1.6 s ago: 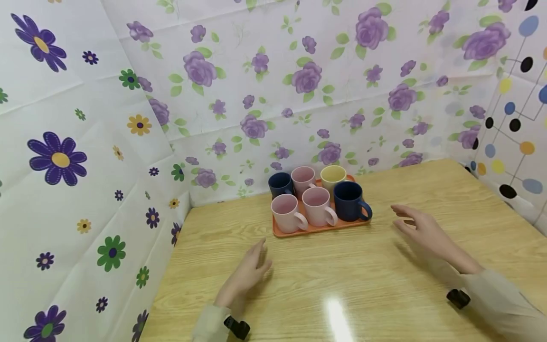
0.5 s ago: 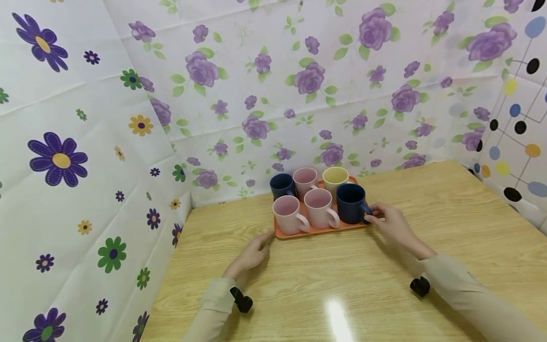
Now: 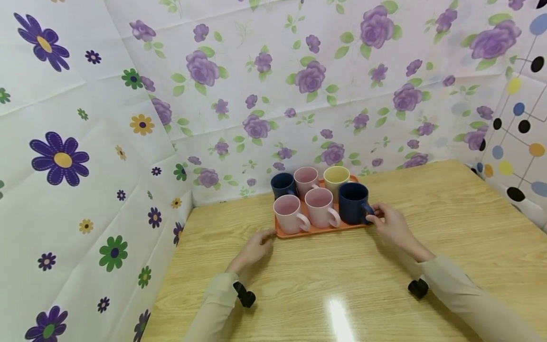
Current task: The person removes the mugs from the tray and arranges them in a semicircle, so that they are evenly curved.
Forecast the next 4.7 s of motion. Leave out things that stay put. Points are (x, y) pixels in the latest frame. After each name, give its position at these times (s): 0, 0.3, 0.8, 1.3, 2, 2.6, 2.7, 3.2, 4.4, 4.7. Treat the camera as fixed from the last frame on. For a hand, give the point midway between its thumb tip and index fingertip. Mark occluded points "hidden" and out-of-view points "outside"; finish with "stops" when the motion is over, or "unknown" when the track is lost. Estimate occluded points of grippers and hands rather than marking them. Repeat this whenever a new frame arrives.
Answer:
dark blue mug: (354, 203) (359, 202) (358, 209) (324, 248) (282, 298) (265, 315) stops
right hand: (362, 212) (367, 212) (375, 220) (348, 248) (305, 289) (289, 303) (286, 303) (289, 287) (329, 217) (327, 219)

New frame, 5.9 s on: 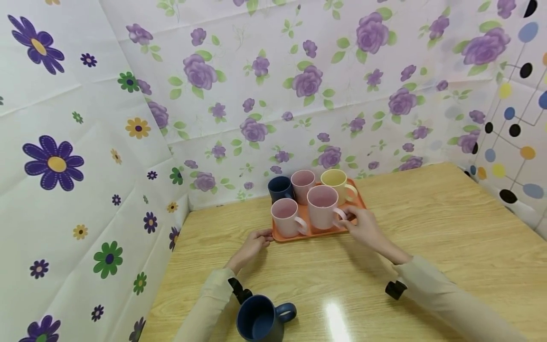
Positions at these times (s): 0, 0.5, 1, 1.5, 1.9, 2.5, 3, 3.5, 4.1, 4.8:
pink mug: (323, 207) (316, 216) (301, 242) (292, 262) (286, 268) (280, 270) stops
right hand: (333, 219) (334, 228) (322, 248) (312, 265) (305, 269) (299, 273) (302, 242) (303, 222) (295, 226) (298, 226)

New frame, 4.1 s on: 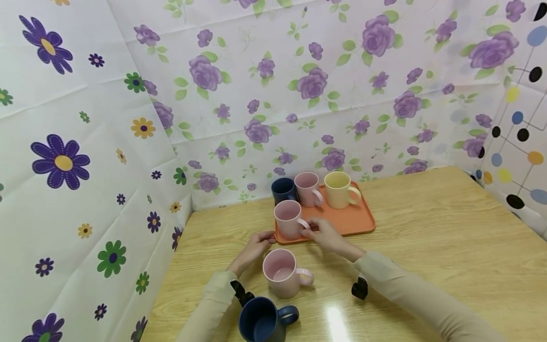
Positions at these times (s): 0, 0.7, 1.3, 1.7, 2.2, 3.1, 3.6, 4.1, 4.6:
pink mug: (289, 219) (292, 219) (300, 218) (305, 223) (314, 243) (319, 248) stops
right hand: (298, 228) (301, 228) (308, 228) (317, 233) (331, 250) (337, 251) (345, 232) (351, 196) (348, 194)

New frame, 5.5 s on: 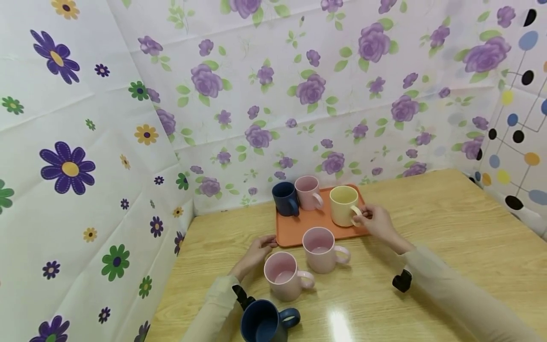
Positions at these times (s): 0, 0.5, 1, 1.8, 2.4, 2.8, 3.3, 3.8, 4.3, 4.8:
pale yellow mug: (344, 205) (354, 214) (359, 236) (361, 242) (369, 227) stops
right hand: (351, 216) (362, 226) (370, 246) (370, 252) (348, 230) (323, 232) (326, 204) (313, 199) stops

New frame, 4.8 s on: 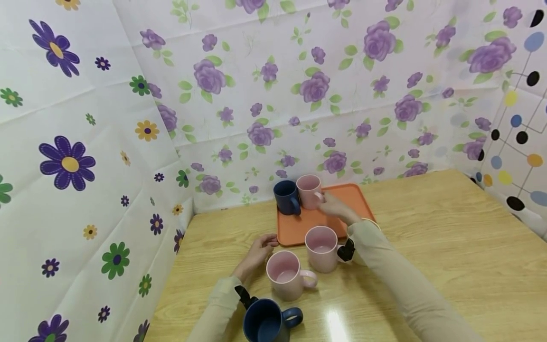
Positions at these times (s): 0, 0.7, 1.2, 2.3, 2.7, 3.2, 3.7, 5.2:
pink mug: (309, 192) (314, 200) (318, 197) (353, 216) (381, 234) (414, 246) (425, 248) (415, 255)
right hand: (312, 200) (317, 211) (323, 206) (369, 233) (398, 254) (429, 269) (436, 269) (425, 274)

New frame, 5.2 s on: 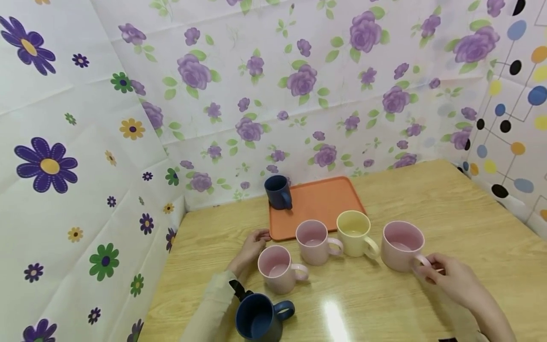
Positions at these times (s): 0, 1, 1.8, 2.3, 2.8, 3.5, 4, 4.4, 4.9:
dark blue mug: (277, 192) (277, 192) (277, 192) (277, 192) (277, 192) (277, 192) (282, 197) (287, 200) (290, 191)
right hand: (412, 263) (378, 219) (297, 203) (293, 191) (288, 196) (283, 200) (286, 203) (291, 204) (295, 196)

